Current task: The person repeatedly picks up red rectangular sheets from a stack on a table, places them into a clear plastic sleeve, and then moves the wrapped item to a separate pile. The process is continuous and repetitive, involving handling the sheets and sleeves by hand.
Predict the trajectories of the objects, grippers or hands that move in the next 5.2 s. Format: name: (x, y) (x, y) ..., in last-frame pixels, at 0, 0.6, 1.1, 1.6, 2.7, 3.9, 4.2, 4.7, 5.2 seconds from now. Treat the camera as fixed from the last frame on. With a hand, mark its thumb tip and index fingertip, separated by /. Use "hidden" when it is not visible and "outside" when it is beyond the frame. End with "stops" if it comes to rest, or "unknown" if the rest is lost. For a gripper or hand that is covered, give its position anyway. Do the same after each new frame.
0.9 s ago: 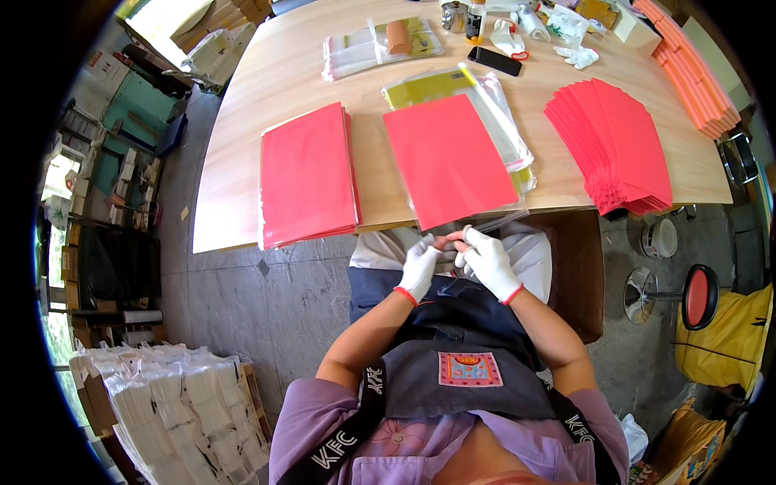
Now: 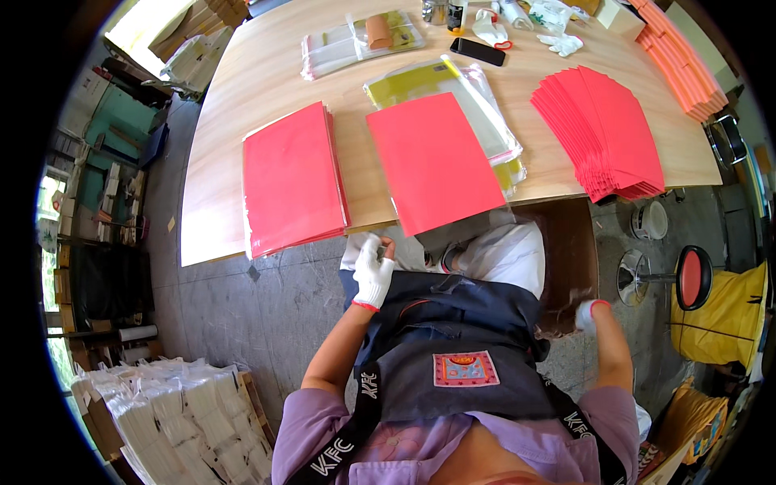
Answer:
red sheet in clear plastic sleeve: (434, 164) (424, 178) (330, 167) (289, 181) stops
red rectangular sheet: (623, 129) (623, 129) (623, 129) (623, 129) (584, 135) (494, 216) (450, 155) (449, 154) (448, 165)
clear plastic sleeve: hidden hidden (443, 122) (443, 122) (442, 118) (430, 138) (448, 153) (449, 154) (448, 165)
left hand: (393, 248)/(389, 241) (390, 241)/(384, 232) (281, 239)/(274, 219) (241, 262)/(222, 248) (419, 170)/(419, 158) (456, 204)/(456, 191) (463, 231)/(466, 228) (421, 237)/(424, 240) (410, 249)/(409, 247)
right hand: (583, 316)/(587, 312) (488, 218)/(499, 219) (404, 212)/(400, 212) (443, 190)/(435, 188) (641, 181)/(635, 176) (549, 260)/(540, 254) (497, 218)/(486, 211) (428, 240)/(435, 232) (585, 274)/(587, 276)

